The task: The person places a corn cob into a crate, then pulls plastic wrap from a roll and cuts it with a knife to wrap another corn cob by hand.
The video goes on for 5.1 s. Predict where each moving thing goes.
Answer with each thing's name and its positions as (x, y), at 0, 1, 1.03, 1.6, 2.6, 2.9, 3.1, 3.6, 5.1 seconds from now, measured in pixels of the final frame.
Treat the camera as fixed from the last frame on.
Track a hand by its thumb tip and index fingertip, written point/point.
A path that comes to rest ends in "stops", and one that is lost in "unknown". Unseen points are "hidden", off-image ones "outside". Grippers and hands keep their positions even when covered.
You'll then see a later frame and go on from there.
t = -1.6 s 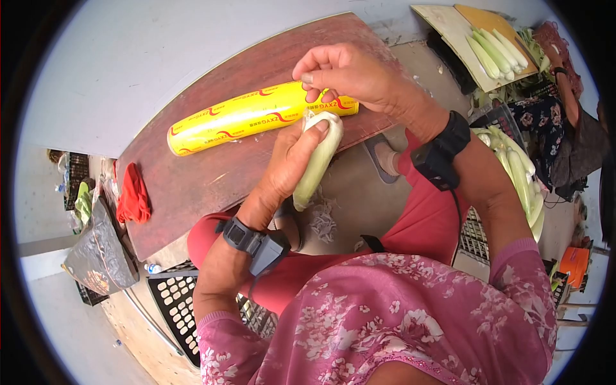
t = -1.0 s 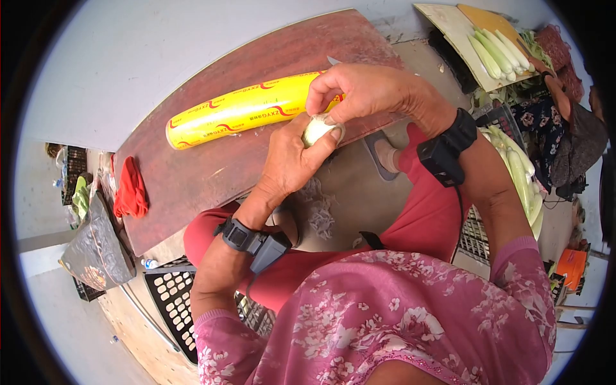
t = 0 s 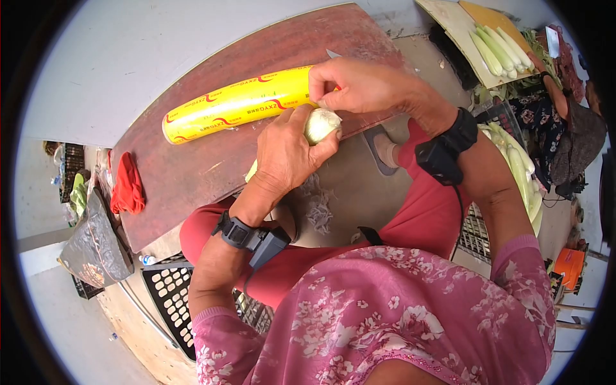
pale green corn cob in plastic wrap: (314, 132) (311, 136) (311, 136) (312, 135) (309, 123) (313, 123) (309, 123) (306, 122) (299, 115)
left hand: (337, 134)/(313, 110) (334, 135)/(309, 114) (334, 135)/(309, 114) (335, 136)/(309, 117) (333, 126)/(306, 116) (334, 127)/(308, 118) (330, 126)/(306, 117) (331, 123)/(304, 116) (323, 111)/(295, 104)
right hand: (323, 107)/(323, 101) (322, 119)/(326, 114) (321, 118)/(326, 113) (312, 100)/(307, 101) (324, 115)/(325, 110) (318, 95)/(323, 92) (323, 103)/(322, 96) (320, 109)/(324, 104) (302, 94)/(302, 117)

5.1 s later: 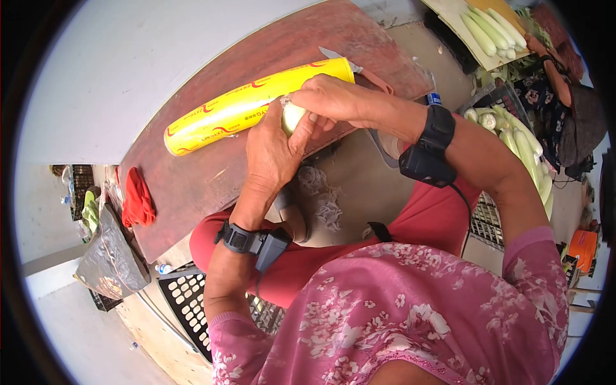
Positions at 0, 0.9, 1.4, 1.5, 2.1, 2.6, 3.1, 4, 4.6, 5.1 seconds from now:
pale green corn cob in plastic wrap: (293, 118) (298, 120) (293, 116) (289, 118) (284, 135) (287, 154) (270, 139) (262, 137) (266, 137) (275, 142)
left hand: (315, 113)/(288, 107) (317, 115)/(296, 103) (313, 111)/(297, 98) (311, 112)/(296, 98) (310, 115)/(297, 100) (291, 106)/(301, 104) (256, 90)/(273, 97) (308, 174)/(243, 87) (266, 113)/(234, 77) (212, 110)/(238, 75)
right hand: (292, 97)/(297, 119) (294, 100)/(293, 94) (294, 94)/(294, 93) (299, 98)/(301, 98) (313, 107)/(320, 105) (312, 117)/(313, 115) (304, 97)/(305, 92) (281, 148)/(246, 110) (286, 110)/(238, 75) (244, 87)/(231, 82)

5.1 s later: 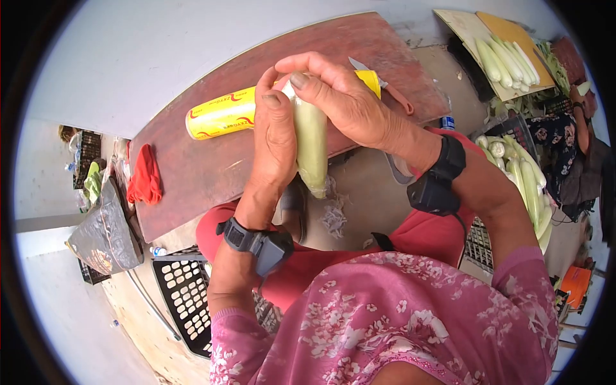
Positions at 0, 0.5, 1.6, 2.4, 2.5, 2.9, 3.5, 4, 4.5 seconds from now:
pale green corn cob in plastic wrap: (310, 137) (312, 93) (307, 105) (313, 109) (312, 109) (311, 111) (310, 113) (317, 122) (316, 120)
left hand: (262, 93)/(279, 69) (302, 94)/(283, 77) (284, 107)/(282, 114) (292, 115)/(291, 121) (293, 116)/(289, 122) (305, 111)/(290, 117) (291, 110)/(285, 121) (301, 119)/(290, 128) (287, 112)/(280, 116)
right hand: (293, 80)/(277, 73) (333, 10)/(300, 10) (301, 41)/(284, 34) (301, 47)/(284, 39) (299, 48)/(282, 39) (296, 51)/(281, 42) (293, 55)/(281, 44) (291, 62)/(279, 54) (289, 69)/(283, 60)

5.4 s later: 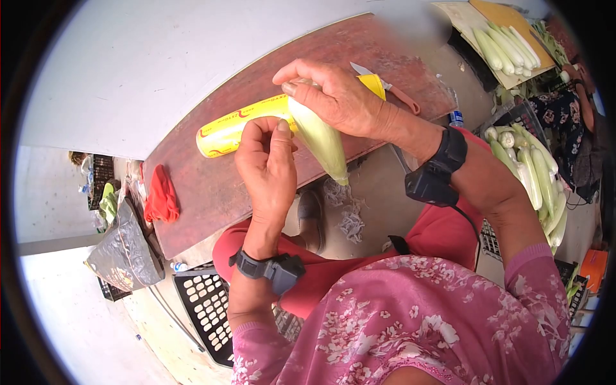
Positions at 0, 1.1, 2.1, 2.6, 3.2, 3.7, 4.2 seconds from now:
pale green corn cob in plastic wrap: (321, 135) (330, 144) (317, 143) (321, 148) (320, 161) (282, 148) (280, 146)
left hand: (284, 124)/(287, 126) (312, 132)/(306, 134) (284, 113)/(287, 93) (306, 123)/(288, 93) (298, 116)/(309, 102) (239, 111)/(252, 105) (243, 113)/(250, 105)
right hand: (290, 87)/(283, 80) (288, 94)/(286, 88) (291, 84)/(269, 78) (289, 95)/(270, 86) (279, 93)/(269, 95) (294, 167)/(297, 136) (294, 155)/(300, 149)

